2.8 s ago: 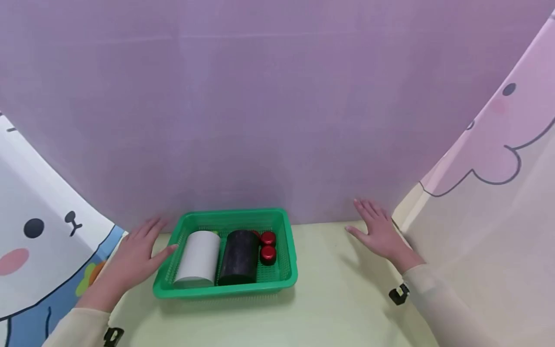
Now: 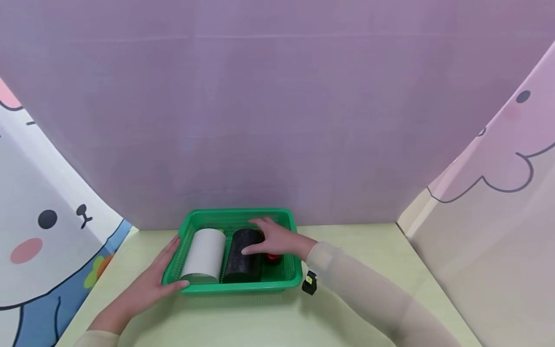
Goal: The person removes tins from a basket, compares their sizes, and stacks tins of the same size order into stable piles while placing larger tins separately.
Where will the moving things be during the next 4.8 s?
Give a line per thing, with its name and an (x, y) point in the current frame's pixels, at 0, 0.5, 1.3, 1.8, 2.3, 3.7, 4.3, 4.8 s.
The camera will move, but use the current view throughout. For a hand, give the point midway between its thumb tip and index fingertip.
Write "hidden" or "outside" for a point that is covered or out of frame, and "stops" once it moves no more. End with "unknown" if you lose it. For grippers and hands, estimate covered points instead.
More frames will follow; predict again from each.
large black tin: (243, 256) (241, 255) (237, 254) (236, 252) (234, 253) (266, 219) (304, 207) (318, 211)
right hand: (244, 235) (238, 242) (233, 244) (231, 242) (228, 246) (267, 207) (307, 199) (319, 206)

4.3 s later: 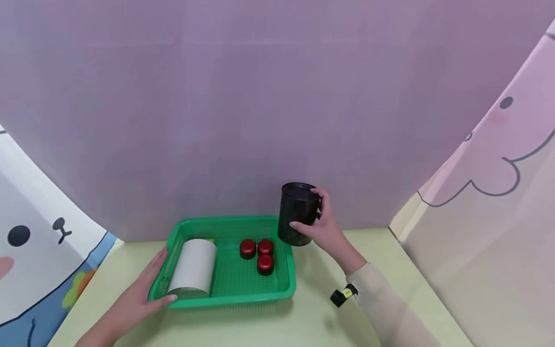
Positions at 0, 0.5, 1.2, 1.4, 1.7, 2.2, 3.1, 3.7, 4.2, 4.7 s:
large black tin: (297, 214) (312, 217) (314, 223) (314, 226) (311, 228) stops
right hand: (300, 206) (312, 212) (314, 221) (314, 224) (312, 226) (308, 229) (313, 226) (316, 223) (299, 220) (271, 221)

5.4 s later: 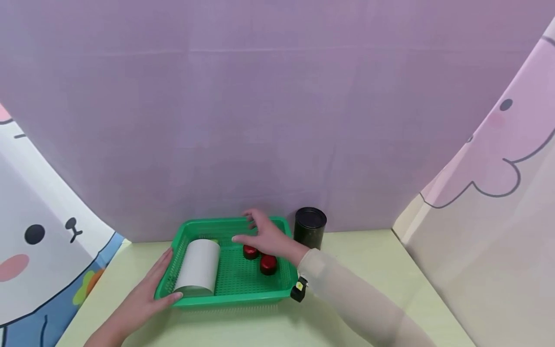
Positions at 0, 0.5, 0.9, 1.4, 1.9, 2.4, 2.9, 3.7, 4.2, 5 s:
right hand: (236, 225) (221, 231) (215, 233) (204, 247) (201, 252) (198, 253) (196, 254) (193, 251) (193, 252) (187, 255)

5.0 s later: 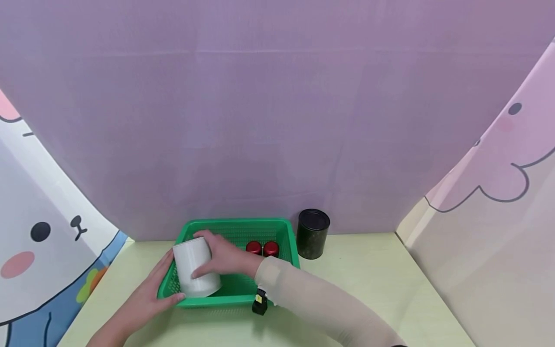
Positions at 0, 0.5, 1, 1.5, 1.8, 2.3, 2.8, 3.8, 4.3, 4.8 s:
large white tin: (196, 267) (197, 266) (204, 255) (221, 237) (243, 231) (269, 230) (302, 226) (347, 220) (357, 217) (351, 221)
right hand: (190, 255) (192, 255) (202, 243) (223, 227) (246, 222) (273, 223) (306, 222) (351, 219) (359, 217) (353, 222)

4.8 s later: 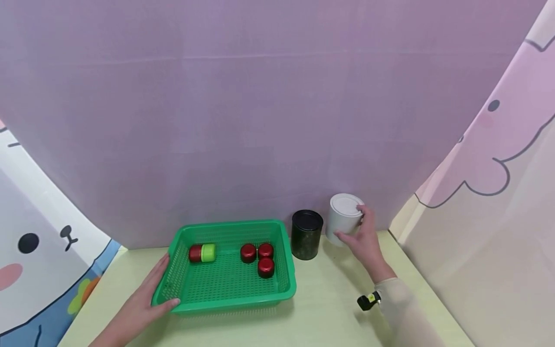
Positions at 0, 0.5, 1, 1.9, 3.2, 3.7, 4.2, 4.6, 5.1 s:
large white tin: (343, 220) (340, 228) stops
right hand: (346, 221) (342, 228) (341, 231) (339, 233) (349, 225) (338, 221) (317, 221) (299, 223) (275, 226)

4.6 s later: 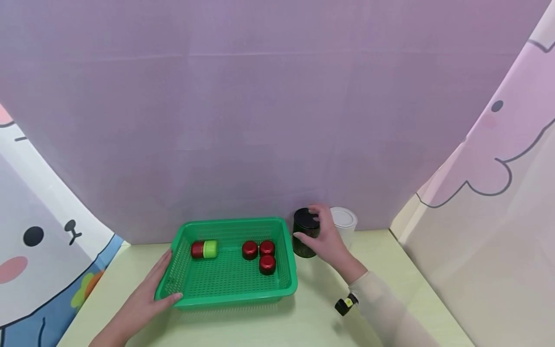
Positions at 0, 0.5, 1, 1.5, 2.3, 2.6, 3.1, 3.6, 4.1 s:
right hand: (301, 221) (277, 224) (257, 223) (233, 223) (204, 238) (202, 244) (202, 249) (204, 253) (206, 253)

